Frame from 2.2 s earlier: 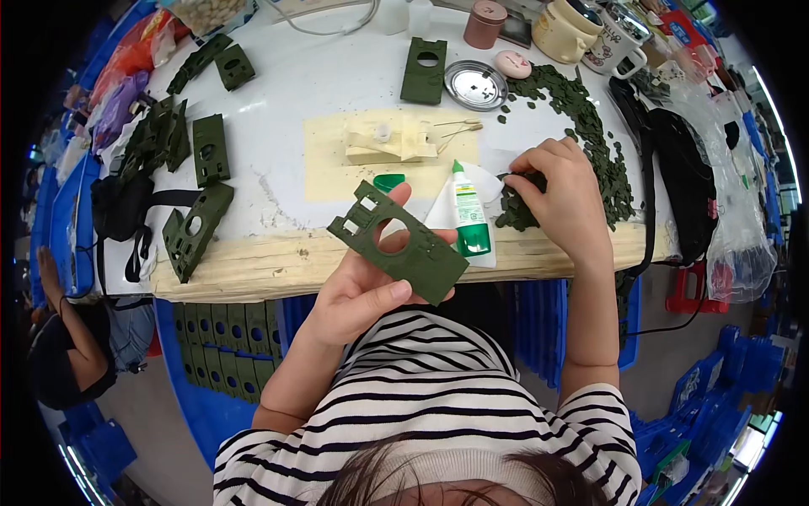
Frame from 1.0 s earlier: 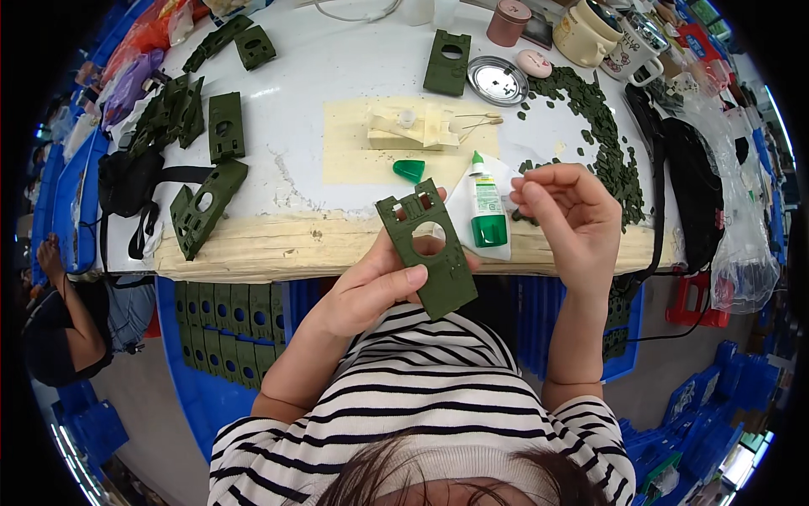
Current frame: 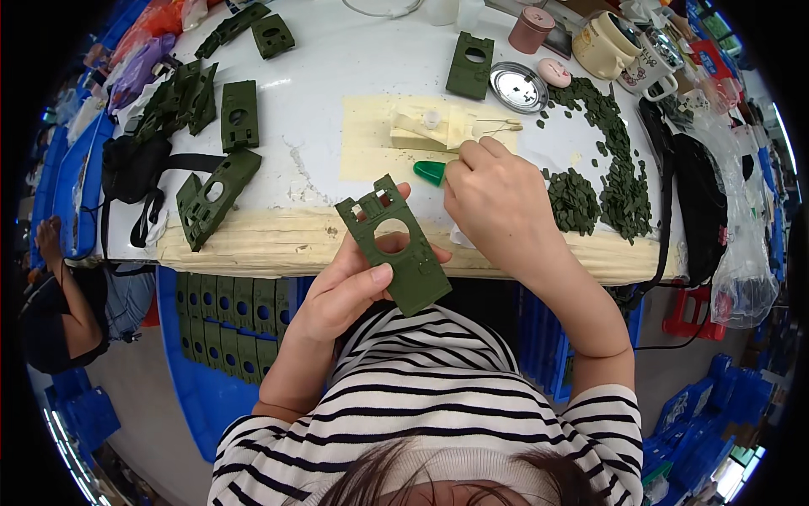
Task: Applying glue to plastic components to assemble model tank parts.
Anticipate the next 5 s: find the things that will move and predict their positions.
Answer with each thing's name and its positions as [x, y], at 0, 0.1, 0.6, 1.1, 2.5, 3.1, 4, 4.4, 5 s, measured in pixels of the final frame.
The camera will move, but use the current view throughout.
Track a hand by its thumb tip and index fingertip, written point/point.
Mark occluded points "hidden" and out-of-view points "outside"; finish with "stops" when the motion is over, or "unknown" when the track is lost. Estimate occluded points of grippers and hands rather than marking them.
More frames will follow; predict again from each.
green tank hull plate: [393, 244] [389, 243] [418, 252] [431, 260] [442, 257] [438, 252] [447, 292] [443, 306] [401, 268]
small green hatch piece: [461, 196] [463, 199] [480, 216] [498, 221] [447, 242] [442, 241] [450, 251] [461, 264] hidden
left hand: [392, 265]/[398, 190] [387, 266]/[395, 190] [416, 268]/[428, 195] [429, 278]/[437, 205] [452, 291]/[464, 227] [453, 286]/[454, 223] [438, 307]/[469, 259] [430, 308]/[470, 283] [414, 311]/[416, 205]
right hand: [460, 183]/[471, 187] [472, 171]/[478, 174] [494, 222]/[491, 213] [510, 222]/[503, 209] [461, 253]/[467, 243] [457, 248]/[464, 239] [481, 285]/[482, 212] [477, 337]/[447, 231] [439, 320]/[474, 224]

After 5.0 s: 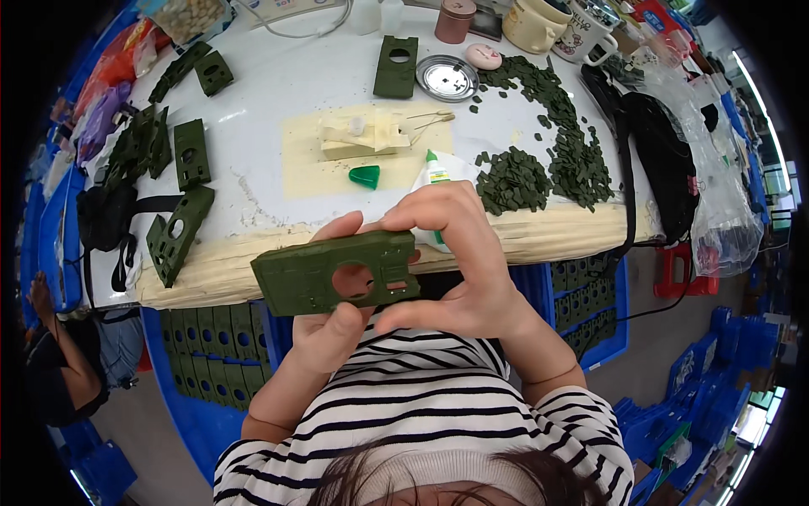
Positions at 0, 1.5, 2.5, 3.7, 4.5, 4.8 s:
green tank hull plate: [336, 272] [335, 240] [331, 239] [331, 241] [337, 238] [391, 271]
small green hatch piece: hidden [405, 268] [385, 274] [381, 276] [376, 286] hidden
left hand: [349, 310]/[350, 210] [355, 262]/[348, 190] [351, 260]/[344, 197] [354, 266]/[345, 197] [338, 260]/[351, 195] [378, 312]/[415, 253]
right hand: [385, 318]/[397, 217] [421, 270]/[418, 259] [402, 272]/[406, 265] [403, 273]/[410, 263] [426, 295]/[420, 250] [434, 243]/[418, 208]

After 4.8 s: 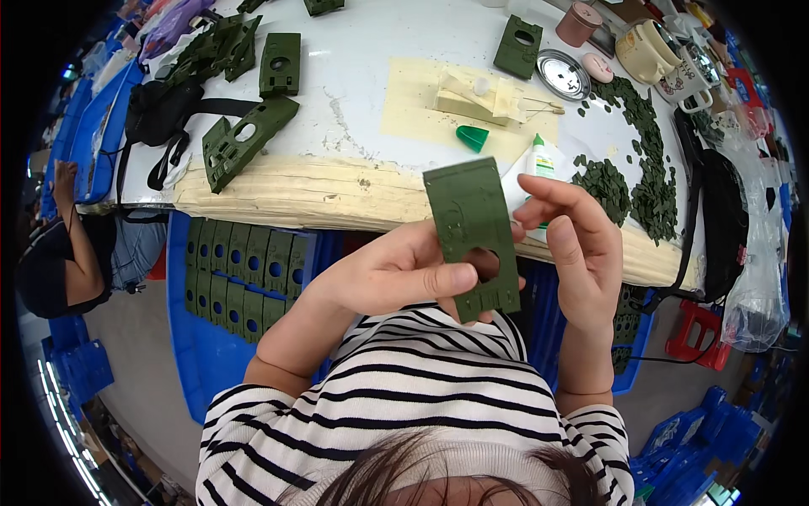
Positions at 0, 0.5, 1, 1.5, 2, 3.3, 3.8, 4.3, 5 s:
green tank hull plate: [474, 238] [498, 230] [195, 288] [197, 331] [197, 340] stops
green tank hull plate: [253, 135] [253, 135] [253, 135] [253, 135] [253, 135] [457, 238] [439, 216] [460, 249] [458, 246]
white and green glue bottle: [542, 171] [542, 171] [542, 171] [542, 171] [542, 171] [542, 171] [559, 186] [617, 303] [573, 244]
left hand: [472, 272]/[510, 226] [484, 302]/[472, 196] [212, 303]/[188, 281] [207, 346]/[188, 335] [179, 306]/[162, 303] [472, 297]/[473, 183] [447, 253]/[446, 168] [468, 295]/[477, 207] [470, 292]/[469, 202]
right hand: [541, 220]/[531, 182] [529, 242]/[539, 227] [445, 317]/[449, 266] [432, 326]/[437, 305] [427, 330]/[432, 312] [502, 284]/[534, 192] [578, 208]/[561, 178] [632, 339]/[627, 264] [582, 266]/[578, 216]

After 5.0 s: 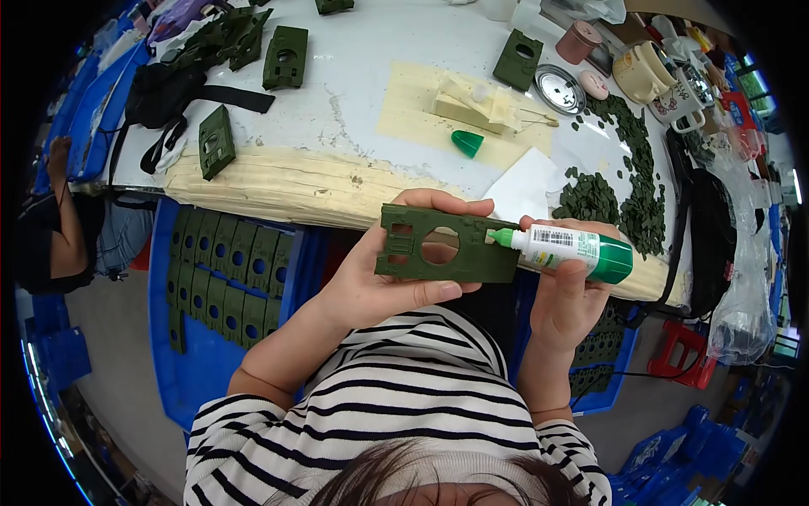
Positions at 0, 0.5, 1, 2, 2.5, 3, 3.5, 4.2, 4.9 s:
green tank hull plate: [449, 245] [447, 243] [446, 243] [446, 241] [447, 241] [447, 241] [457, 277] stops
right hand: [573, 269]/[569, 223] [568, 265]/[568, 223] [570, 263]/[563, 225] [573, 271]/[566, 229] [569, 272]/[559, 228] [571, 268]/[561, 226] [602, 250]/[572, 215] [577, 262]/[568, 220] [574, 261]/[564, 219]

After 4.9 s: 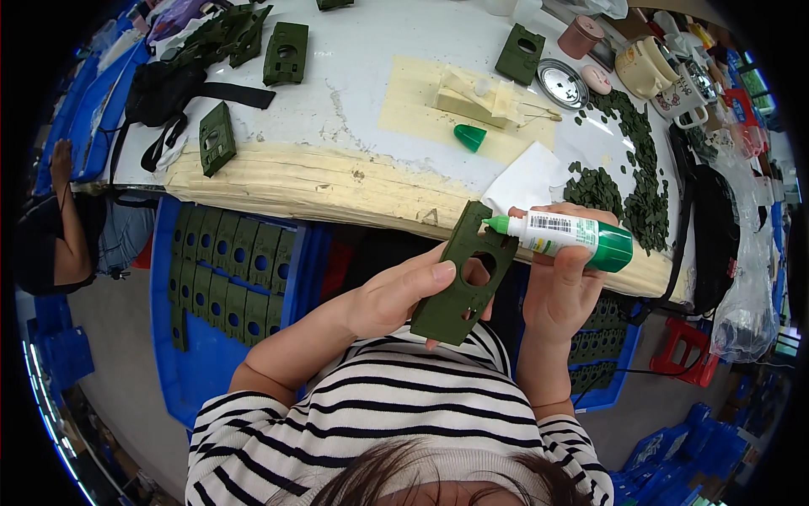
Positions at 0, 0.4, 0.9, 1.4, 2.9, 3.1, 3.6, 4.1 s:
white and green glue bottle: [562, 237] [563, 241] [557, 243] [556, 243] [579, 243] [579, 243] [577, 253] [574, 252]
left hand: [455, 258]/[492, 251] [453, 256]/[491, 253] [453, 255]/[490, 252] [453, 257]/[490, 252] [445, 256]/[479, 242] [445, 258]/[478, 243] [438, 250]/[482, 247] [437, 251]/[479, 247]
right hand: [579, 255]/[568, 213] [588, 261]/[565, 215] [567, 260]/[558, 218] [568, 260]/[558, 218] [597, 264]/[583, 220] [599, 264]/[582, 222] [600, 285]/[586, 226] [597, 285]/[582, 226]

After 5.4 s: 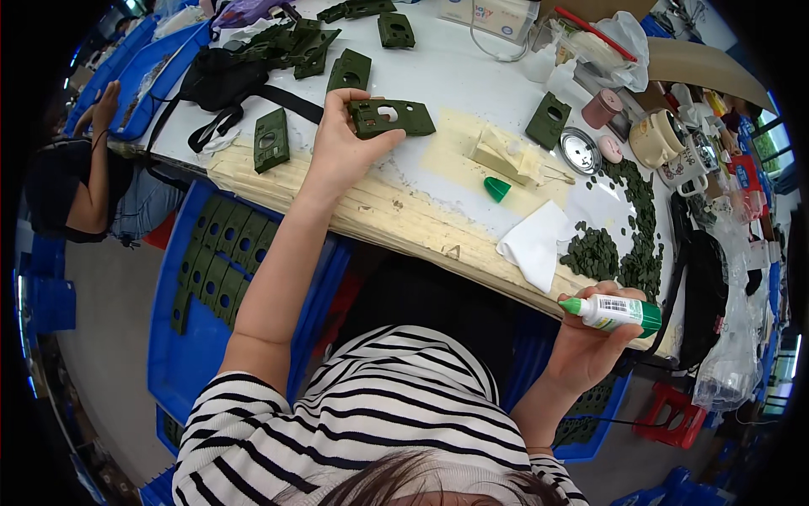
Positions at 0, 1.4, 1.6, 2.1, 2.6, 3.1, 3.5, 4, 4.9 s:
white and green glue bottle: [613, 312] [726, 250] [723, 259] [735, 254] [744, 297] [713, 328] [704, 321] [694, 295] [663, 263]
left hand: [400, 132]/[368, 96] [550, 392]/[539, 408] [549, 394]/[537, 410] [545, 398]/[532, 412] [533, 376]/[514, 376] outside outside [543, 385]/outside [250, 428]/[530, 504]
right hand: [641, 335]/[621, 296] [748, 262]/[752, 240] [743, 270]/[750, 248] [548, 424]/[558, 437] [752, 315]/[746, 290] [727, 346]/[718, 324] [721, 337]/[710, 317] [715, 311]/[702, 285] [688, 281]/[672, 254]

